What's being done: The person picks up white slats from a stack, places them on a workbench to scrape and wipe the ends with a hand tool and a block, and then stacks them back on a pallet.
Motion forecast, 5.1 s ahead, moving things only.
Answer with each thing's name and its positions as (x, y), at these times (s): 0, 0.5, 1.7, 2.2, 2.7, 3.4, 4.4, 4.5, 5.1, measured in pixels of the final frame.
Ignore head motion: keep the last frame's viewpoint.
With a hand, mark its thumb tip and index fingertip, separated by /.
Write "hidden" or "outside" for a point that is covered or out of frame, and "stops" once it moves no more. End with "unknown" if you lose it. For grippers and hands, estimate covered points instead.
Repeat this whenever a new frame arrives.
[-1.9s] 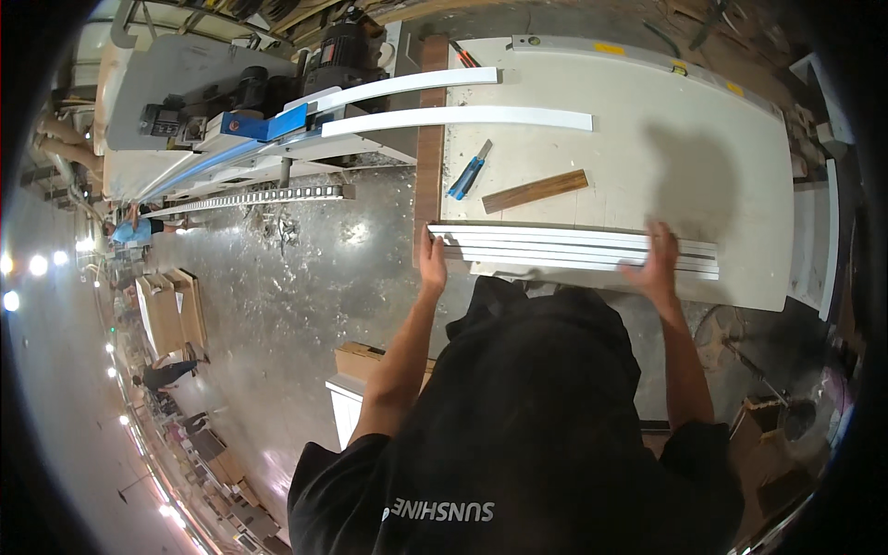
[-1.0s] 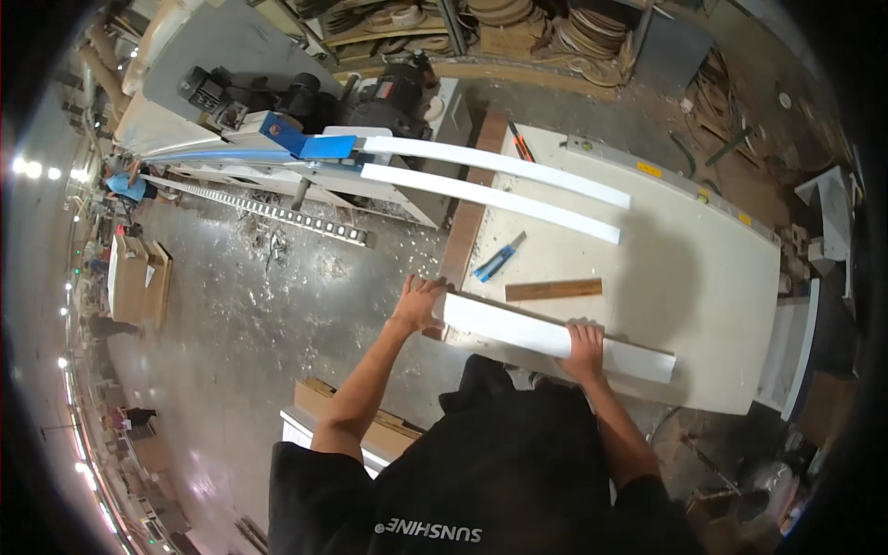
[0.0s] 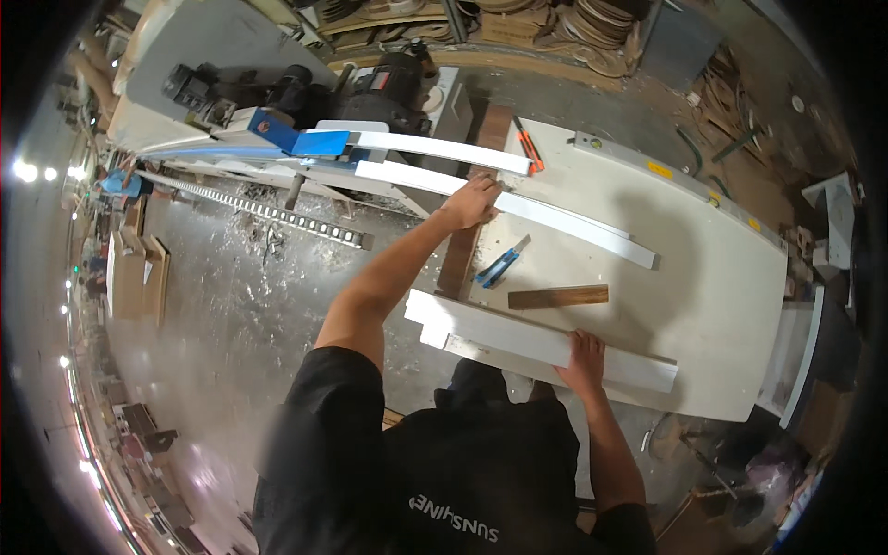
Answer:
stack of white slats: (534, 343) (541, 345) (533, 336) (543, 336) (540, 341) (560, 341) (565, 340) (561, 338) (545, 332)
long white slat: (506, 203) (491, 230) hidden hidden hidden hidden hidden hidden hidden
long white slat: (497, 196) (511, 217) hidden hidden hidden hidden hidden hidden hidden
long white slat: (430, 146) (430, 146) (430, 146) (430, 146) (430, 146) (455, 149) (585, 326) (584, 325) hidden
left hand: (499, 213)/(506, 187) (505, 239)/(511, 218) (423, 286)/(415, 268) (445, 278)/(437, 263) (552, 306)/(565, 279) (449, 162)/(450, 143) (568, 315)/(579, 311) (560, 316)/(571, 310) (416, 260)/(409, 257)
right hand: (556, 360)/(570, 335) (559, 364)/(572, 331) (562, 366)/(585, 321) (564, 366)/(586, 323) (560, 370)/(582, 325) (548, 363)/(570, 318) (544, 363)/(565, 331) (549, 366)/(575, 332) (664, 339)/(675, 338)

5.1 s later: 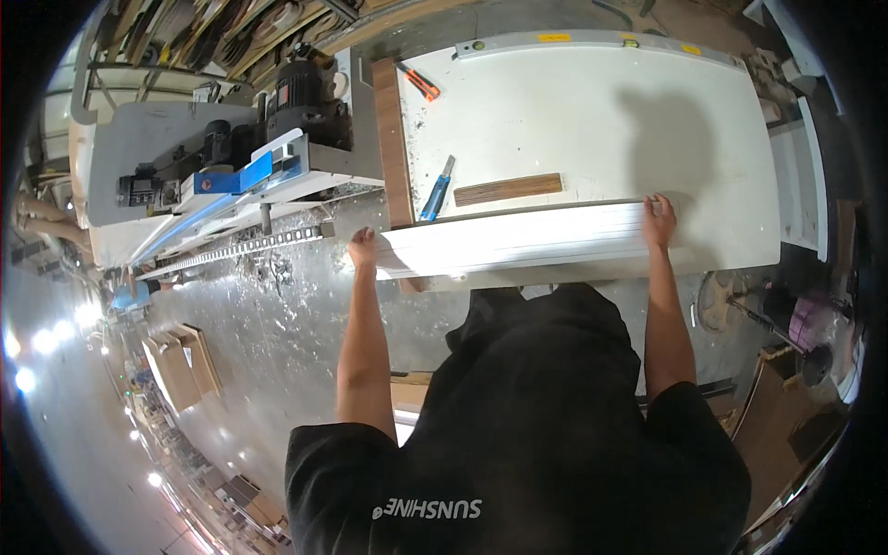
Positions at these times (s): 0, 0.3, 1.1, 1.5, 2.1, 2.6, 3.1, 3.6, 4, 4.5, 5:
stack of white slats: (513, 237) (510, 238) (514, 240) (513, 239) (511, 239) (520, 239) (533, 229) (619, 193) (515, 215) (473, 258) (477, 252)
left hand: (372, 227)/(367, 228) (366, 230)/(366, 231) (359, 256)/(371, 255) (365, 256)/(373, 251) (374, 253)/(358, 246) (542, 272)/(547, 205) (535, 261)/(560, 202) (592, 245)/(604, 149) (514, 270)/(496, 184) (366, 306)/(383, 253) (404, 285)/(405, 292)
right hand: (644, 196)/(657, 191) (648, 192)/(663, 189) (660, 221)/(664, 213) (661, 222)/(666, 216) (658, 222)/(665, 217) (638, 305)/(645, 302) (632, 310)/(637, 306) (572, 275)/(581, 226) (593, 296)/(578, 177) (539, 282)/(518, 219) (523, 275)/(504, 222)

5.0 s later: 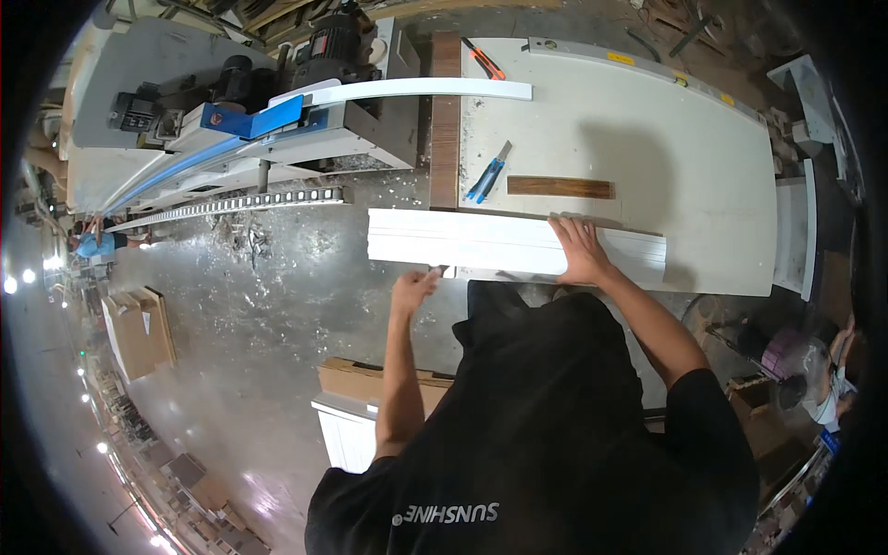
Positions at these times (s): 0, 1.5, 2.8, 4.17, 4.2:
stack of white slats: (516, 244) (541, 250) (524, 246) (542, 249) (543, 249)
brown wooden block: (559, 187) (403, 243) (392, 233) stops
left hand: (429, 269)/(425, 278) (401, 260)/(399, 262) (393, 252)/(392, 235) (383, 258)/(386, 244) (383, 258)/(386, 244)
right hand: (558, 275)/(551, 218) (567, 278)/(578, 229) (486, 268)/(487, 209) (638, 231)/(670, 239) (618, 223)/(653, 224)

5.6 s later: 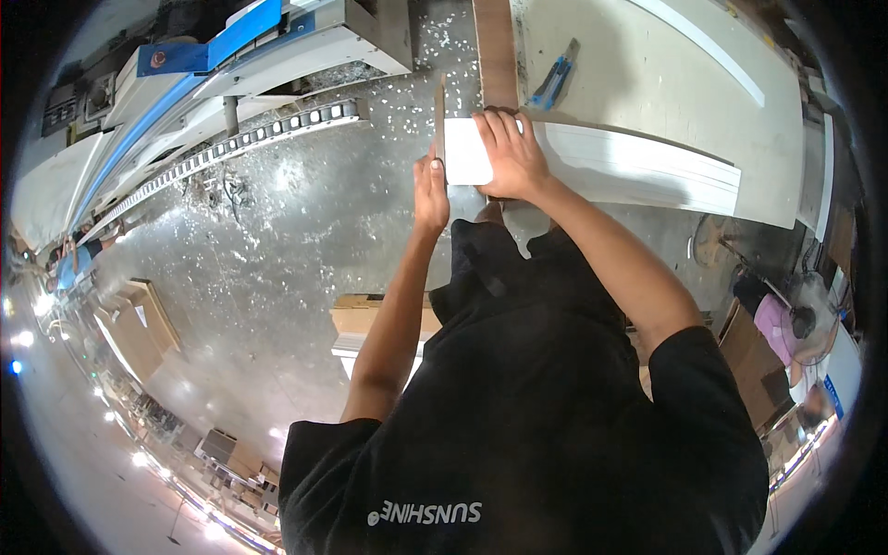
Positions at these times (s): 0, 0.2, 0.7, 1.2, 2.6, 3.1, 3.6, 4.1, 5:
stack of white slats: (590, 162) (590, 163) (589, 164) (588, 159) (581, 160) (595, 162) (609, 164) (612, 163) (558, 159)
brown wooden block: (440, 136) (439, 135) (442, 134) (449, 137) (443, 145) (426, 124) (625, 98) (632, 115) (632, 115)
blue utility knife: (554, 78) (554, 78) (554, 78) (554, 78) (554, 78) (554, 78) (554, 78) (515, 39) (465, 204)
left hand: (436, 162)/(434, 145) (433, 155)/(434, 138) (446, 149)/(437, 131) (451, 150)/(440, 130) (437, 143)/(460, 144) (425, 126)/(423, 118) (624, 105)/(608, 75) (520, 54)/(504, 32) (457, 209)/(463, 196)
right hand: (482, 176)/(479, 116) (482, 178)/(478, 117) (483, 178)/(480, 118) (488, 179)/(483, 114) (485, 197)/(484, 125) (482, 196)/(482, 123) (472, 168)/(471, 122) (485, 190)/(482, 125) (497, 185)/(491, 114)

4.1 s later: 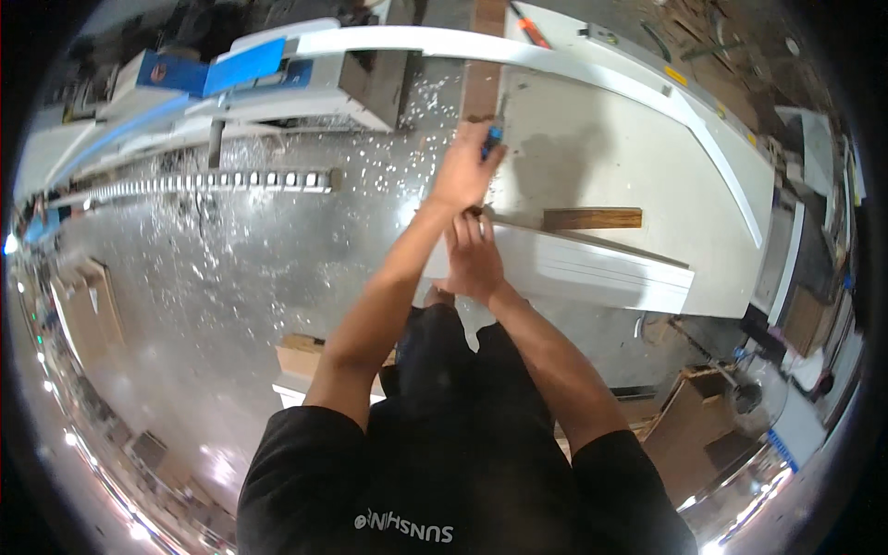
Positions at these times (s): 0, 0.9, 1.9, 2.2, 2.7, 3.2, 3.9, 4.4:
stack of white slats: (562, 266) (509, 262) (509, 261) (507, 260) (503, 258) (505, 259) (510, 261) (545, 264)
blue utility knife: (493, 137) (413, 284) (418, 255) (419, 246) (415, 246) (413, 234) (416, 210) (362, 239)
left hand: (494, 152)/(485, 126) (408, 289)/(416, 275) unknown

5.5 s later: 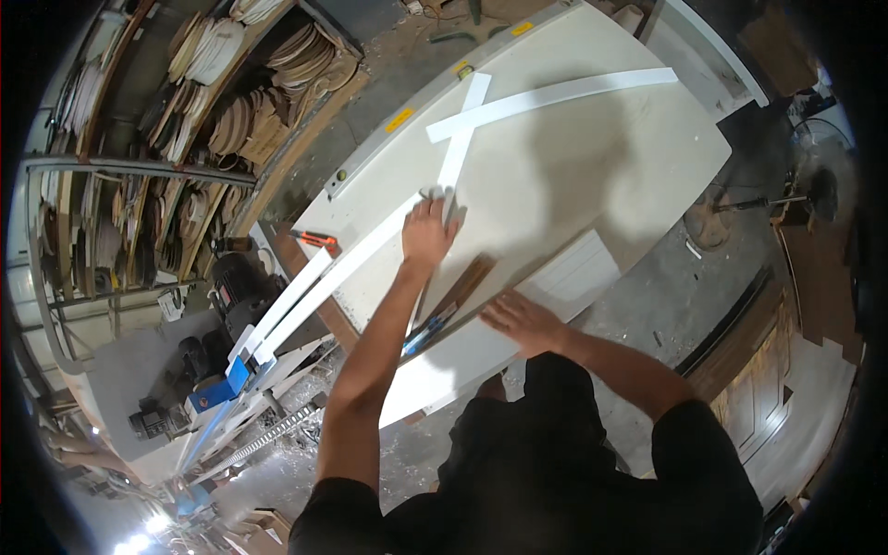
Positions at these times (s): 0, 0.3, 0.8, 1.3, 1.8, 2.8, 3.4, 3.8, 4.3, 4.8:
stack of white slats: (493, 333) (510, 318) (508, 324) (488, 336) (482, 343) (484, 344) (477, 348) (469, 351) (546, 420) (593, 507)
long white slat: (555, 94) (562, 94) (539, 137) (444, 182) (439, 198) (434, 258) (408, 296) stops
long white slat: (450, 173) (450, 173) (447, 172) (444, 202) (440, 201) (429, 251) (413, 272) stops
left hand: (454, 220)/(439, 199) (481, 139)/(467, 105) (451, 241)/(434, 228) (401, 307)/(390, 297) (429, 299)/(400, 286) (382, 337)/(362, 319) (495, 404)/(480, 397) (542, 364)/(511, 363) (562, 423)/(537, 401) (592, 508)/(580, 496)
right hand: (513, 349)/(481, 315) (503, 345)/(475, 319) (508, 351)/(477, 317) (517, 358)/(480, 318) (516, 350)/(482, 312) (516, 356)/(482, 313) (515, 351)/(468, 318) (524, 341)/(479, 308) (585, 422)/(558, 401) (617, 500)/(574, 495)

